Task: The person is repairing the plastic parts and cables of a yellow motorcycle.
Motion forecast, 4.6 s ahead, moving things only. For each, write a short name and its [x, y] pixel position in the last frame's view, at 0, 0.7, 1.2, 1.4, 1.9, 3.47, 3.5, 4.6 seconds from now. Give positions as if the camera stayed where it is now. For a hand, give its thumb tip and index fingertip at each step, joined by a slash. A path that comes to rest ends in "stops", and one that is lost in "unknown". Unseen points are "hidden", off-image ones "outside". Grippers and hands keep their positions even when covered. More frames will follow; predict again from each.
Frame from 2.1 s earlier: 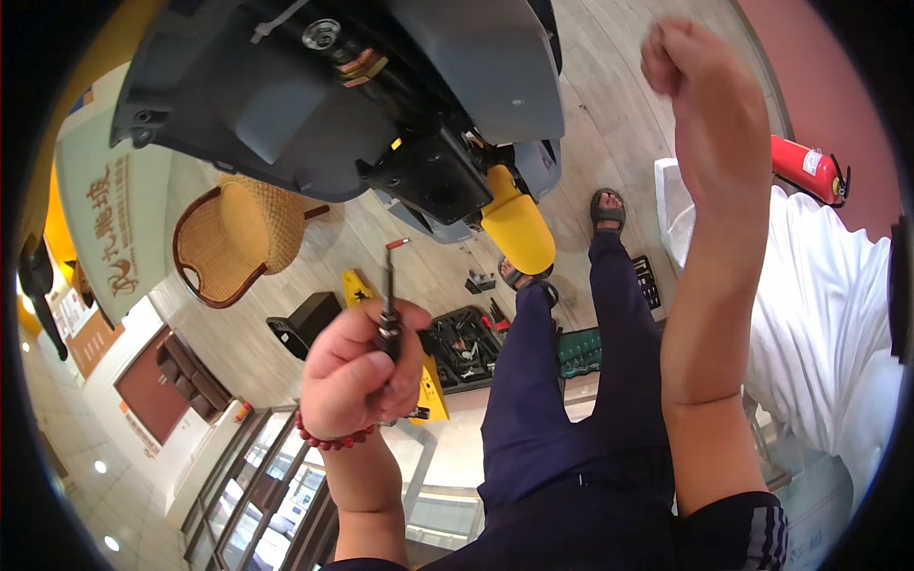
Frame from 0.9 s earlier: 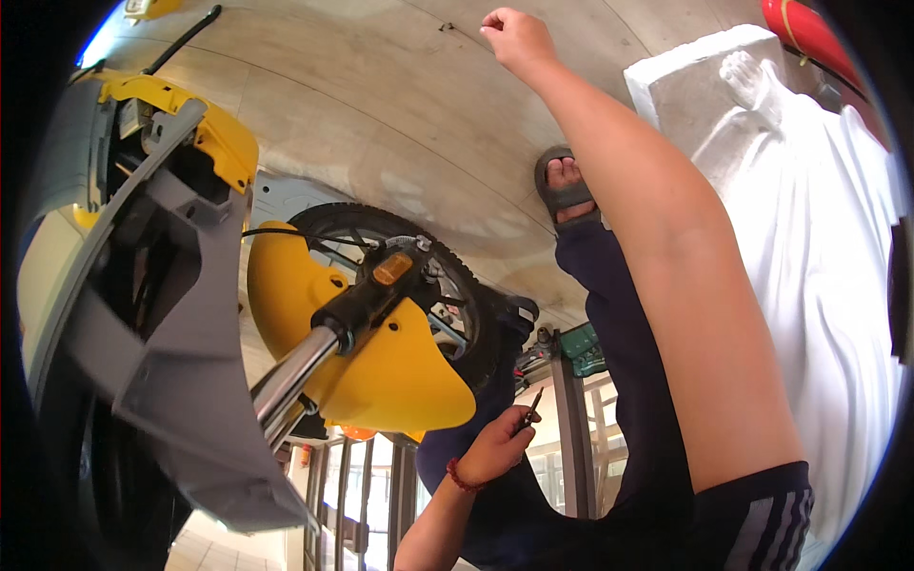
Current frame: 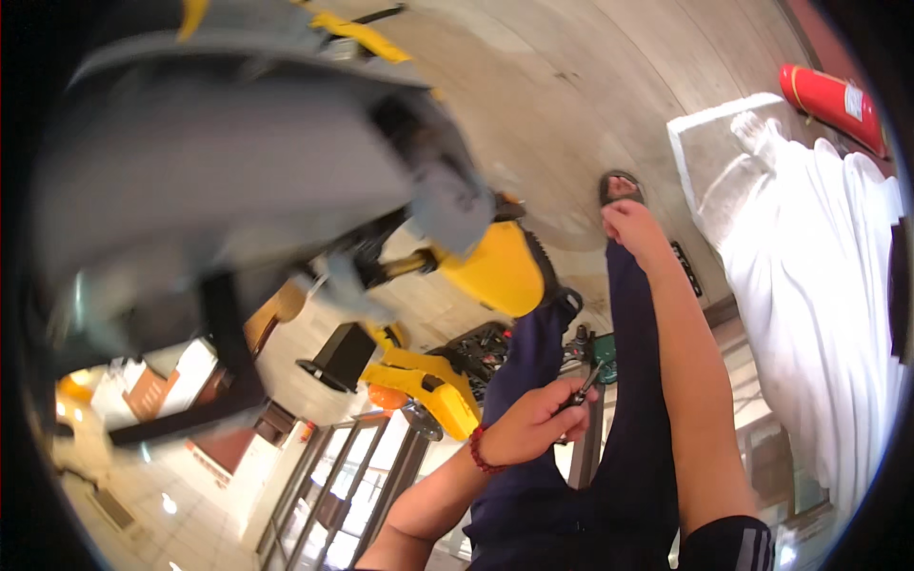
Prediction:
black L-shaped socket wrench with screwdriver bit: [578, 395] [195, 488] [109, 393] [104, 383] [101, 373] [84, 402] [83, 401] [78, 379]
left hand: [579, 413]/[590, 398] [130, 444]/[126, 425] [72, 350]/[78, 316] [68, 339]/[72, 309] [66, 333]/[62, 294] [64, 372]/[60, 361] [65, 369]/[62, 352] [73, 353]/[70, 317]
right hand: [601, 206]/[600, 217] [245, 524]/[203, 501] [141, 447]/[133, 434] [136, 436]/[126, 424] [124, 427]/[119, 414] [105, 440]/[96, 429] [108, 448]/[97, 436] [126, 445]/[120, 425]

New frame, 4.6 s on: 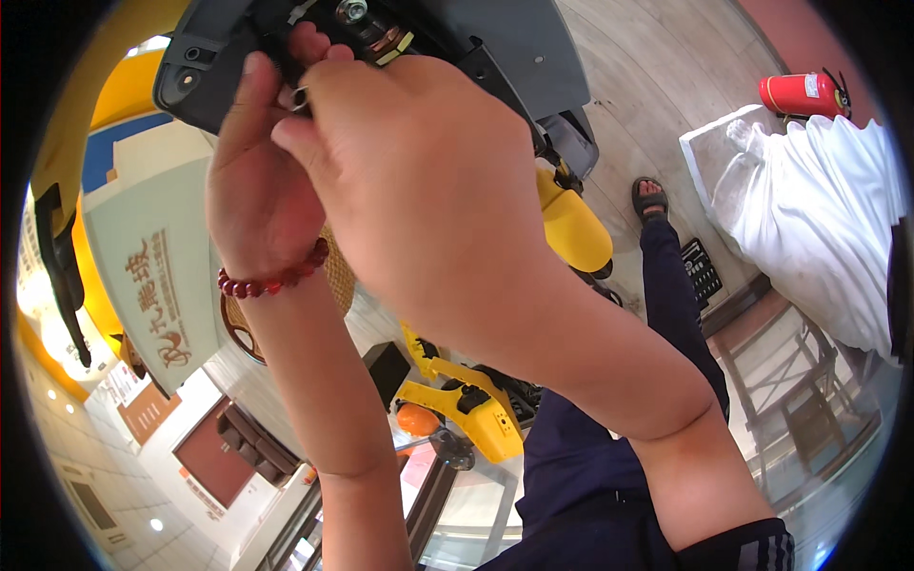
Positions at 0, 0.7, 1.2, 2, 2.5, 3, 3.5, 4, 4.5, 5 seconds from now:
black L-shaped socket wrench with screwdriver bit: [287, 69] [272, 92] [288, 53] [297, 87] [292, 65] [315, 66] [310, 76] [295, 79] stops
left hand: [258, 76]/[300, 42] [233, 78]/[286, 42] [242, 74]/[291, 37] [248, 74]/[294, 41] [263, 65]/[303, 30] [256, 76]/[296, 32] [234, 43]/[259, 31] [233, 36]/[246, 24] [250, 25]/[267, 31] [240, 27]/[258, 23]
right hand: [303, 159]/[344, 113] [292, 163]/[312, 110] [291, 164]/[323, 87] [292, 156]/[342, 83] [312, 144]/[334, 105] [334, 128]/[352, 86] [331, 170]/[326, 143] [313, 191]/[315, 149] [321, 151]/[336, 113] [314, 182]/[322, 163]

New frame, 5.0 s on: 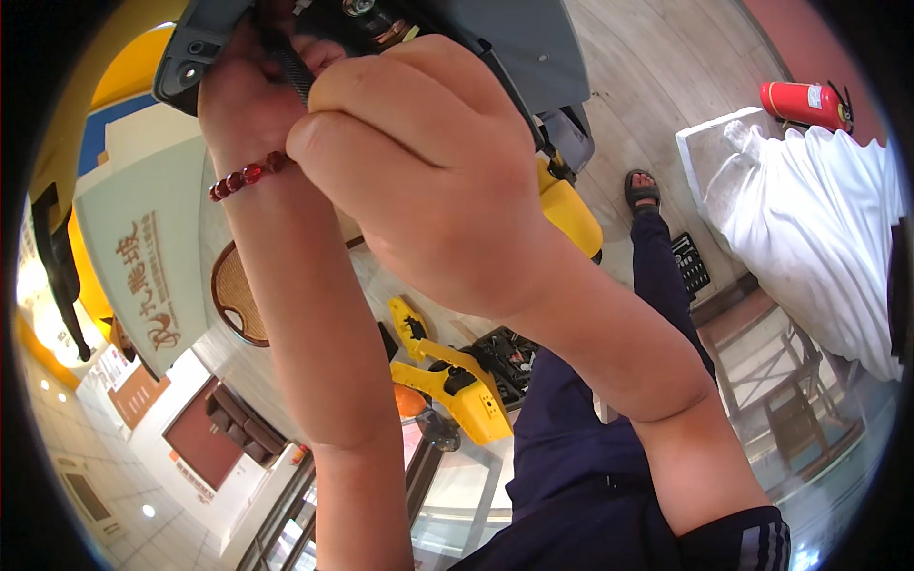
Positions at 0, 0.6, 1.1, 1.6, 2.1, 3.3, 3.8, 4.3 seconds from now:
black L-shaped socket wrench with screwdriver bit: [296, 71] [448, 238] [640, 265] [652, 230] [639, 112] [638, 137] [674, 170] hidden
left hand: [241, 14]/[260, 11] [276, 195]/[293, 194] [602, 278]/[609, 270] [646, 223]/[654, 228] [594, 316]/[595, 313] [589, 335]/[590, 331] [614, 333]/[617, 327] [840, 450]/[873, 399]
right hand: [319, 180]/[328, 163] [515, 281]/[500, 234] [647, 279]/[642, 268] [668, 225]/[660, 211] [635, 120]/[635, 117] [636, 143]/[632, 149] [672, 182]/[671, 190] unknown

